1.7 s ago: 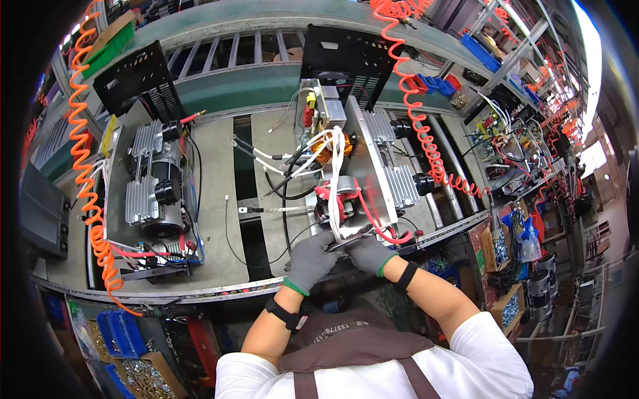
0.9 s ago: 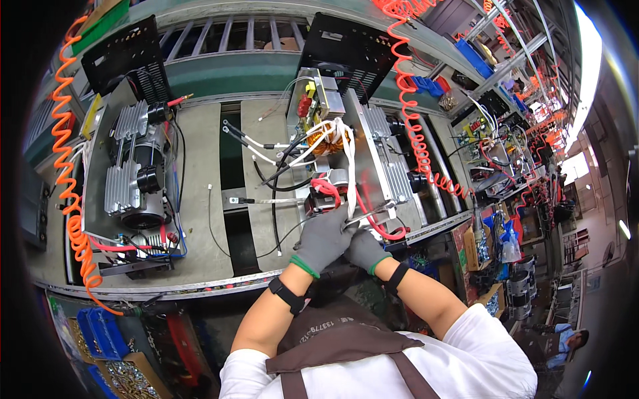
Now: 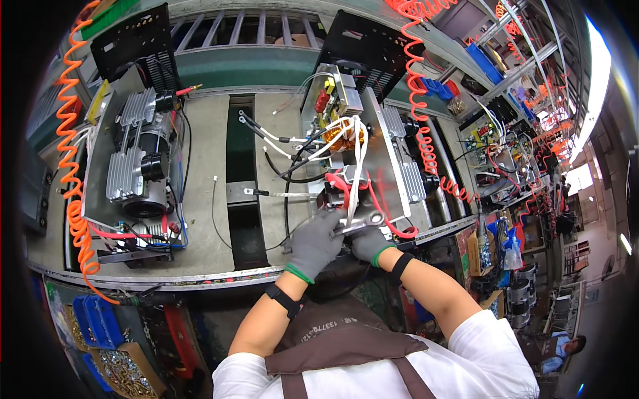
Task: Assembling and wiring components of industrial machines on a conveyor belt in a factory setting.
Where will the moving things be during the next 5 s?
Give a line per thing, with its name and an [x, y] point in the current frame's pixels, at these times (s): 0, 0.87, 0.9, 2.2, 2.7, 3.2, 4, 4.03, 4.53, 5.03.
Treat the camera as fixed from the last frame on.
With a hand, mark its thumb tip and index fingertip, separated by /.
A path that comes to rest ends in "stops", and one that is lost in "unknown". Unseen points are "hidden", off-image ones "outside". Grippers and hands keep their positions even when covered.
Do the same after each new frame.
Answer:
silver ratchet wrench: [341, 230] [336, 224] [338, 225] [337, 224] [335, 226] [337, 226] [338, 226] [338, 226] [339, 226] [308, 250]
bunch of white cables: [358, 172] [356, 167] [356, 168] [346, 165] [349, 166] [349, 167] [351, 168] [351, 168] [351, 168] [351, 174]
left hand: [342, 233]/[345, 213] [345, 211]/[336, 200] [347, 213]/[339, 202] [342, 227]/[336, 223] [343, 228]/[339, 223] [343, 230]/[339, 222] [342, 230]/[339, 221] [342, 230]/[339, 221] [344, 229]/[339, 221] [319, 248]/[327, 254]
right hand: [354, 243]/[354, 242] [355, 238]/[354, 238] [354, 237]/[354, 237] [341, 233]/[343, 229] [341, 231]/[344, 228] [343, 231]/[346, 228] [341, 233]/[343, 230] [342, 232]/[344, 230] [342, 231]/[344, 230] [336, 232]/[336, 237]

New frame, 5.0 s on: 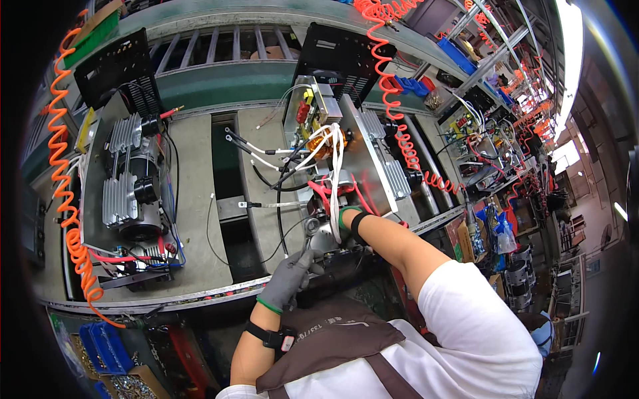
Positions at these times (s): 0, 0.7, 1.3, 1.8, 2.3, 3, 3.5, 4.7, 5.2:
silver ratchet wrench: [302, 256] [299, 267] [298, 271] [289, 276] [288, 269] [300, 250] [305, 254] [302, 249] [300, 250]
bunch of white cables: [335, 180] [338, 176] [341, 173] [343, 175] [344, 178] [332, 182] [349, 182] [345, 178] [345, 178]
left hand: [311, 252]/[320, 258] [299, 258]/[310, 260] [298, 262]/[309, 262] [285, 262]/[301, 261] [291, 260]/[299, 255] [305, 246]/[308, 247] [312, 250]/[310, 252] [324, 252]/[317, 250] [326, 251]/[320, 248]
right hand: [327, 237]/[328, 242] [328, 240]/[329, 246] [326, 240]/[329, 248] [338, 241]/[338, 243] [341, 245]/[343, 242] [331, 244]/[331, 230] [353, 240]/[368, 231] [347, 239]/[358, 232] [346, 238]/[359, 231]

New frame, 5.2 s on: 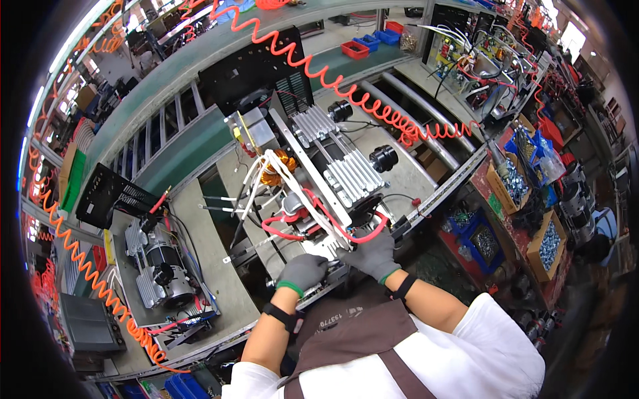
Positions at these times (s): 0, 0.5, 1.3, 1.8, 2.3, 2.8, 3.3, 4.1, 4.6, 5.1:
right hand: [343, 247]/[356, 233] [345, 248]/[356, 237] [348, 247]/[357, 237] [347, 247]/[357, 237] [348, 247]/[358, 238] [347, 247]/[359, 240] [348, 247]/[359, 240] [353, 259]/[357, 239] [399, 190]/[396, 183] [386, 187]/[387, 186]

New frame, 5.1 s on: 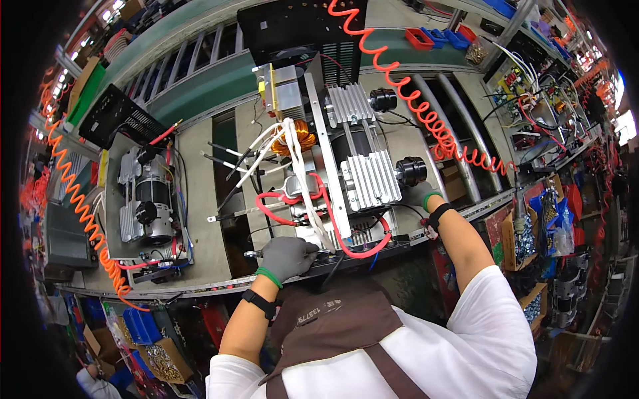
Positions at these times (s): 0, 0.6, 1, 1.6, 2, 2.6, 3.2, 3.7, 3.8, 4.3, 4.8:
silver ratchet wrench: [288, 255] [287, 252] [292, 250] [242, 209] [279, 138] [289, 123] [299, 130] [294, 128] [293, 127] [282, 130] [332, 268]
bunch of white cables: [303, 180] [303, 180] [303, 180] [303, 186] [307, 176] [325, 167] [331, 175] [325, 177] [326, 174] [322, 177] [307, 162]
left hand: [313, 257]/[313, 251] [312, 256]/[313, 250] [315, 257]/[317, 251] [259, 213]/[271, 194] [289, 150]/[304, 139] [311, 145]/[319, 128] [308, 144]/[313, 134] [307, 145]/[316, 130] [304, 142]/[314, 127] [294, 141]/[299, 127] [357, 278]/[345, 247]
right hand: [401, 191]/[403, 189] [421, 201]/[412, 203] [403, 239]/[391, 236] [321, 256]/[332, 231] [315, 232]/[331, 221] [326, 216]/[336, 219] [337, 203]/[332, 209] [315, 228]/[319, 216] [310, 216]/[320, 201] [306, 256]/[301, 243] [365, 192]/[364, 168]

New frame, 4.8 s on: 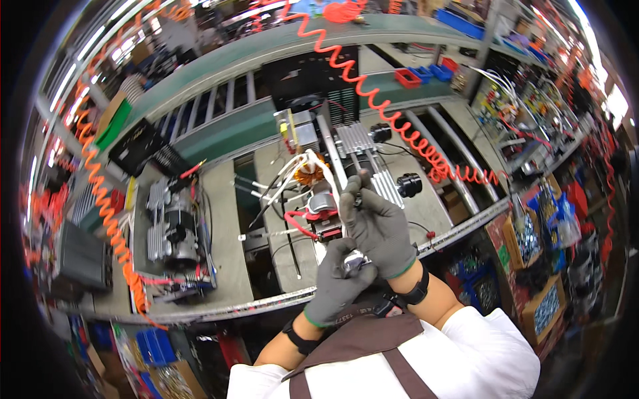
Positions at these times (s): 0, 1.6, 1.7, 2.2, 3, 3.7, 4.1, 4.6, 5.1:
silver ratchet wrench: [351, 261] [249, 322] [243, 324] outside outside [189, 366] [236, 329] [266, 294] [285, 289]
black cable with pink-sleeved lugs: hidden hidden hidden hidden outside [175, 365] [207, 330] [274, 283] [293, 283]
left hand: [373, 269]/[361, 242] [228, 315]/[240, 301] [219, 321]/[228, 306] outside outside [205, 354]/[200, 354] [261, 318]/[250, 317] [278, 286]/[275, 282] [292, 282]/[289, 278]
right hand: [371, 190]/[368, 171] [299, 331]/[310, 334] [293, 344]/[301, 344] [277, 327]/[271, 328] [241, 316]/[238, 311] [221, 349]/[211, 340] [276, 325]/[267, 312] [333, 264]/[327, 261] [342, 267]/[339, 266]

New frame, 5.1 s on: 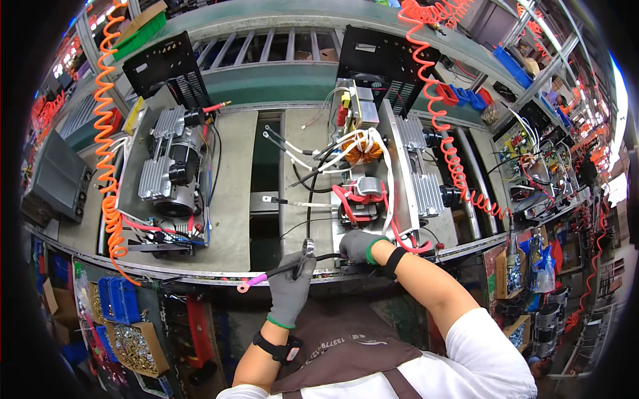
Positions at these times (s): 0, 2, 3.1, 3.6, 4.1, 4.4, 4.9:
silver ratchet wrench: [301, 267] [313, 273] [314, 273] [315, 272] [316, 263] stops
black cable with pink-sleeved lugs: [303, 261] [315, 267] [309, 264] [299, 267] [311, 256] [316, 254] [318, 252]
left hand: [311, 262]/[307, 257] [328, 269]/[322, 261] [328, 268]/[320, 260] [328, 265]/[320, 258] [331, 262]/[328, 252] [329, 263]/[330, 251] [326, 260]/[332, 246]
right hand: [353, 255]/[348, 254] [347, 257]/[352, 245] [346, 251]/[346, 247] [340, 251]/[339, 246] [346, 249]/[347, 243] [346, 253]/[346, 247] [350, 257]/[349, 251]

